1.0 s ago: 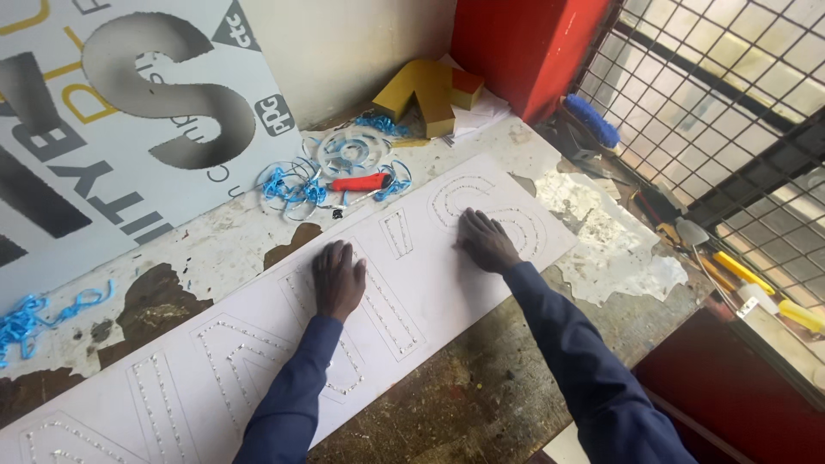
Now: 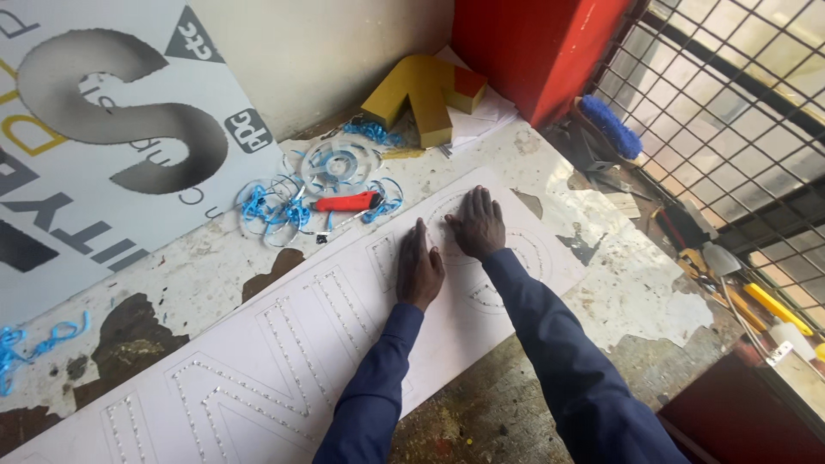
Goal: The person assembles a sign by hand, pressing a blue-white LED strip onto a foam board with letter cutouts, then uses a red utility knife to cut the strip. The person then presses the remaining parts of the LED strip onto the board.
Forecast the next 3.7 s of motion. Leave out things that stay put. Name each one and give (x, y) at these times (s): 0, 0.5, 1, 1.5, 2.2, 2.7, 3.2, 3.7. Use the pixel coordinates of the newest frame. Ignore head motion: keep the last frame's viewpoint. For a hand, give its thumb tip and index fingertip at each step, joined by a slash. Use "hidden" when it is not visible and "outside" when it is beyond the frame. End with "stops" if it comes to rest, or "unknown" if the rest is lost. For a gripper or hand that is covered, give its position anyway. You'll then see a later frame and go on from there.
left hand: (434, 250)/(420, 220) (411, 239)/(408, 212) (422, 253)/(426, 228) (417, 253)/(422, 226) (433, 260)/(440, 239) (444, 257)/(442, 236) stops
right hand: (446, 215)/(470, 194) (423, 222)/(439, 201) (431, 238)/(428, 210) (439, 211)/(457, 190) (434, 283)/(438, 252) (448, 271)/(453, 238) (489, 263)/(498, 234) (507, 273)/(523, 243)

